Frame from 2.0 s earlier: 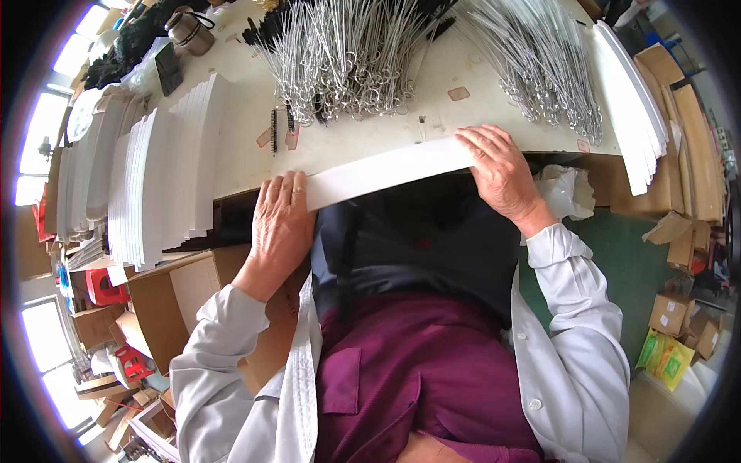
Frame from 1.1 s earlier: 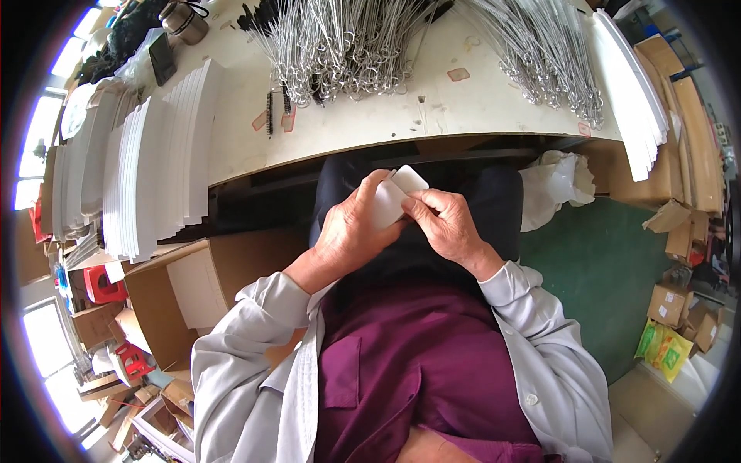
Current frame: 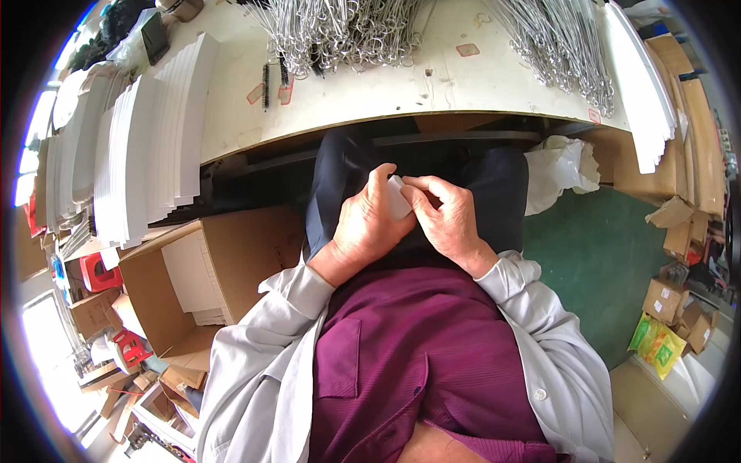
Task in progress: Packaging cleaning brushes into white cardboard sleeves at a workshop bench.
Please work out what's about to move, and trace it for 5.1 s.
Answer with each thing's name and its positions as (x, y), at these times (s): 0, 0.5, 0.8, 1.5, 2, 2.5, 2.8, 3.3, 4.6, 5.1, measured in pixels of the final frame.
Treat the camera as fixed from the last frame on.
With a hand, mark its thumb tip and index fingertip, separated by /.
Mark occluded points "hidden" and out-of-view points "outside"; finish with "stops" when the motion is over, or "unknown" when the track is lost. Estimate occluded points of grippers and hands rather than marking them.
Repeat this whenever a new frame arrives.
long white cardboard sleeve: (397, 200) (401, 206) (401, 206) (395, 204) (338, 194) (226, 132) (256, 83) stops
bunch of black-bristled wire brushes: hidden hidden hidden hidden hidden hidden hidden hidden (134, 35) (139, 65)
left hand: (414, 206)/(392, 168) (407, 218)/(394, 190) (409, 219)/(396, 189) (408, 216)/(392, 184) (360, 210)/(337, 180) (244, 77)/(218, 90) (305, 49)/(287, 40) (337, 44)/(328, 50) unknown
right hand: (405, 187)/(406, 182) (415, 185)/(416, 191) (417, 184)/(419, 189) (400, 206)/(403, 175) (416, 164)/(413, 144) (449, 91)/(449, 85) stops

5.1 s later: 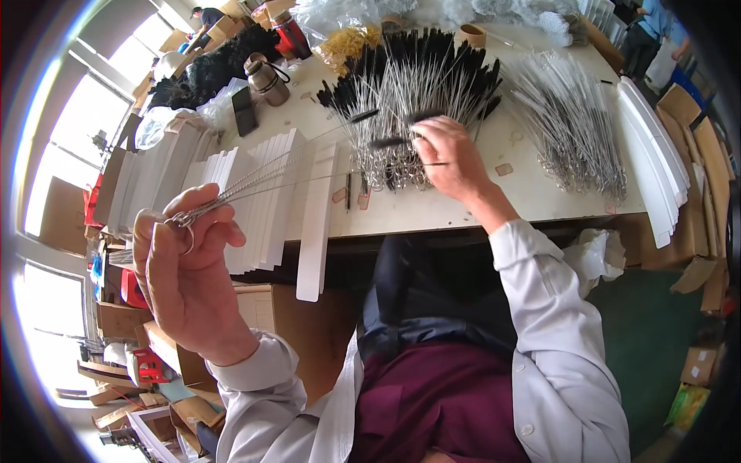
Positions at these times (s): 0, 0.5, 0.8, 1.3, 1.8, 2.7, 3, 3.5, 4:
bunch of black-bristled wire brushes: (284, 174) (414, 169) (508, 259) (547, 262) (588, 245) (557, 184) (555, 186) (561, 187) (556, 204)
bunch of white-bristled wire brushes: hidden hidden hidden hidden hidden (541, 136) (564, 156) (536, 181) (505, 183)
left hand: (149, 230)/(170, 245) (267, 161)/(298, 169) (455, 201)/(456, 222) (499, 197)/(496, 194) (527, 173)/(524, 165) (553, 182)/(547, 181) (550, 189)/(549, 192) (477, 66)/(486, 91) (442, 73)/(449, 100)
right hand: (418, 137)/(416, 130) (460, 302)/(472, 270) (489, 273)/(490, 242) (540, 255)/(532, 251) (591, 230)/(578, 239) (558, 150)/(546, 158) (557, 150)/(544, 156) (561, 149)/(549, 156) (552, 174)/(535, 193)

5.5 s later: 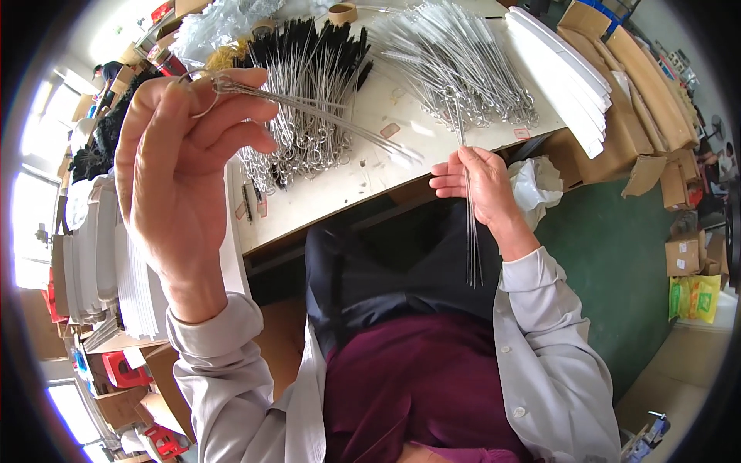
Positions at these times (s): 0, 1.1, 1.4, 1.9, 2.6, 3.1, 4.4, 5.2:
long white cardboard sleeve: (233, 255) (233, 255) (227, 236) (199, 240) (219, 233) (191, 233) (232, 228) (234, 233)
bunch of black-bristled wire brushes: (468, 185) (440, 200) (437, 196) (389, 229) (380, 263) (387, 256) (392, 266) (388, 269)
bunch of white-bristled wire brushes: (324, 116) (438, 194) (432, 190) (382, 226) (374, 260) (380, 254) (385, 262) (382, 265)
left hand: (162, 105)/(204, 94) (407, 288)/(400, 270) (253, 261)/(228, 261) (231, 248)/(236, 230) (255, 224)/(260, 206) (241, 221)/(241, 214) (254, 219)/(275, 208) (250, 222)/(272, 211)
right hand: (462, 144)/(450, 164) (417, 154)/(401, 166) (424, 166)/(409, 185) (379, 226)/(380, 233) (375, 268)/(379, 271) (380, 258)/(381, 255) (384, 267)/(383, 263) (381, 271)/(381, 269)

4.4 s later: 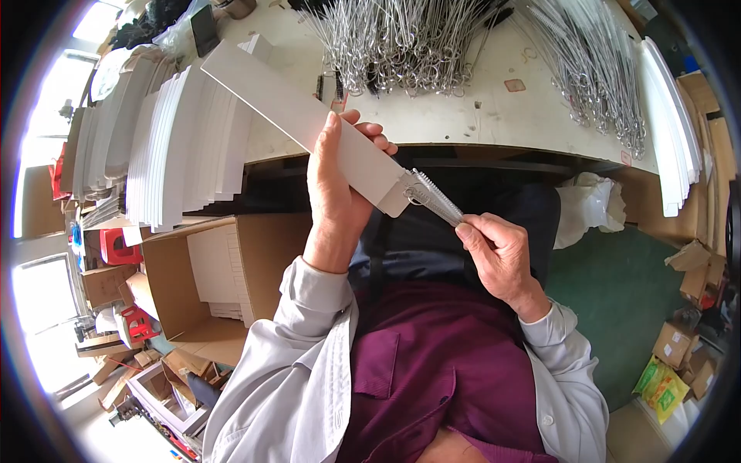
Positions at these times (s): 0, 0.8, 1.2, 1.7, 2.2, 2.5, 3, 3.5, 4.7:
long white cardboard sleeve: (307, 119) (307, 127) (306, 126) (308, 120) (331, 133) (319, 134) (336, 135) (370, 148) (389, 236)
bunch of black-bristled wire brushes: (469, 229) (462, 229) (458, 231) (455, 233) (433, 196) (456, 211) (446, 200) (469, 200) (465, 208)
bunch of white-bristled wire brushes: (463, 221) (457, 223) (454, 224) (450, 225) (435, 192) (440, 199) (433, 188) hidden hidden
left hand: (330, 117)/(357, 113) (324, 119)/(353, 115) (329, 122)/(357, 118) (338, 123)/(367, 119) (354, 132)/(386, 139) (339, 126)/(372, 129) (349, 126)/(383, 131) (395, 147)/(423, 149) (420, 241)/(431, 196)
right hand: (460, 227)/(459, 221) (454, 229)/(453, 226) (452, 230)/(449, 231) (451, 230)/(447, 236) (437, 210)/(446, 194) (473, 237)/(477, 231) (468, 235)/(474, 218) (450, 205)/(452, 209) (485, 201)/(477, 208)

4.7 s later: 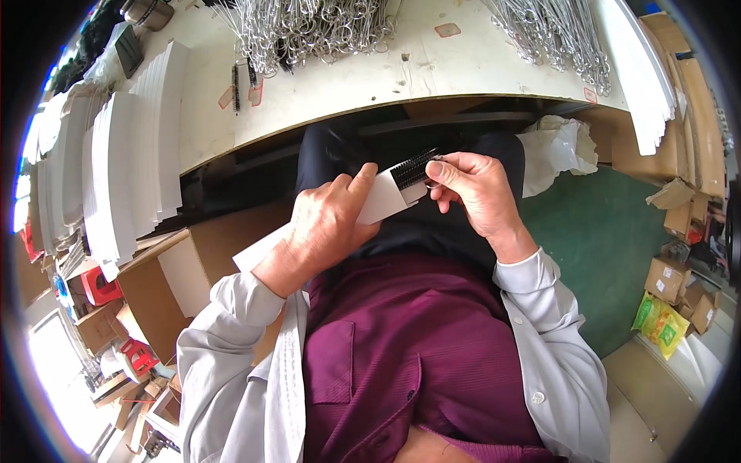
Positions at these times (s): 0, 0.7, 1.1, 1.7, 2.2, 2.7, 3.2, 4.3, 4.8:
long white cardboard sleeve: (324, 220) (364, 225) (374, 216) (382, 215) (378, 216) (376, 213) (380, 211) (379, 209) (383, 198)
bunch of black-bristled wire brushes: (411, 171) (408, 177) (400, 189) hidden hidden hidden hidden hidden hidden
left hand: (370, 216)/(372, 165) (392, 233)/(377, 184) (391, 231)/(375, 184) (398, 227)/(384, 179) (393, 229)/(374, 191) (401, 225)/(378, 186) (395, 217)/(374, 180) (393, 215)/(372, 185) (393, 208)/(374, 178)
right hand: (431, 161)/(425, 170) (421, 171)/(416, 146) (400, 214)/(403, 173) (399, 217)/(387, 203) (395, 221)/(383, 211) (401, 211)/(390, 192) (392, 201)/(388, 194) (384, 209)/(381, 182) (390, 201)/(380, 175)

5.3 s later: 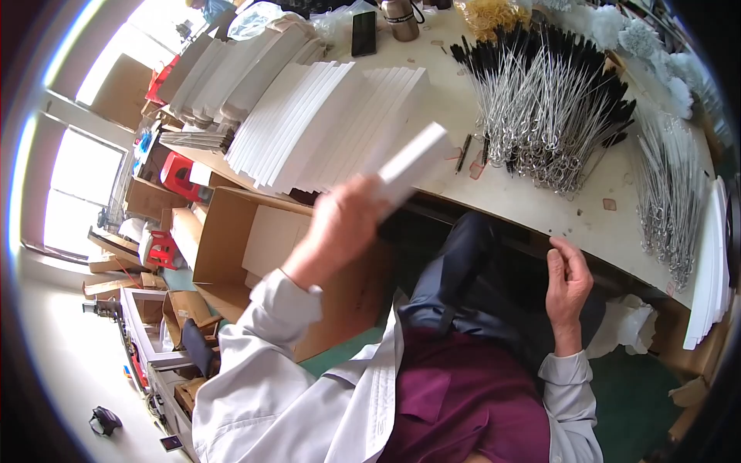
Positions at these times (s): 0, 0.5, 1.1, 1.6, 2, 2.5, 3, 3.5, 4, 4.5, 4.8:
long white cardboard sleeve: (388, 185) (315, 113) hidden hidden hidden hidden hidden hidden hidden hidden hidden
long white cardboard sleeve: hidden hidden (707, 257) (707, 257) (707, 257) (708, 263) (678, 216) (542, 238) (516, 243) (514, 246) (518, 250)
left hand: (384, 201)/(377, 183) (305, 124)/(298, 101) (425, 171)/(423, 155) (427, 167)/(423, 151) (425, 166)/(422, 149) (428, 167)/(425, 149) (493, 220)/(505, 197) (549, 277)/(585, 243) (532, 266)/(558, 237) (527, 269)/(558, 242) (525, 277)/(555, 250)
right hand: (552, 251)/(552, 240) (620, 268)/(623, 263) (680, 313)/(697, 305) (690, 314)/(700, 305) (687, 317)/(701, 308) (690, 330)/(704, 321) (665, 300)/(692, 279) (580, 292)/(595, 256) (563, 285)/(586, 268) (576, 282)/(569, 278) (580, 285)/(564, 279)

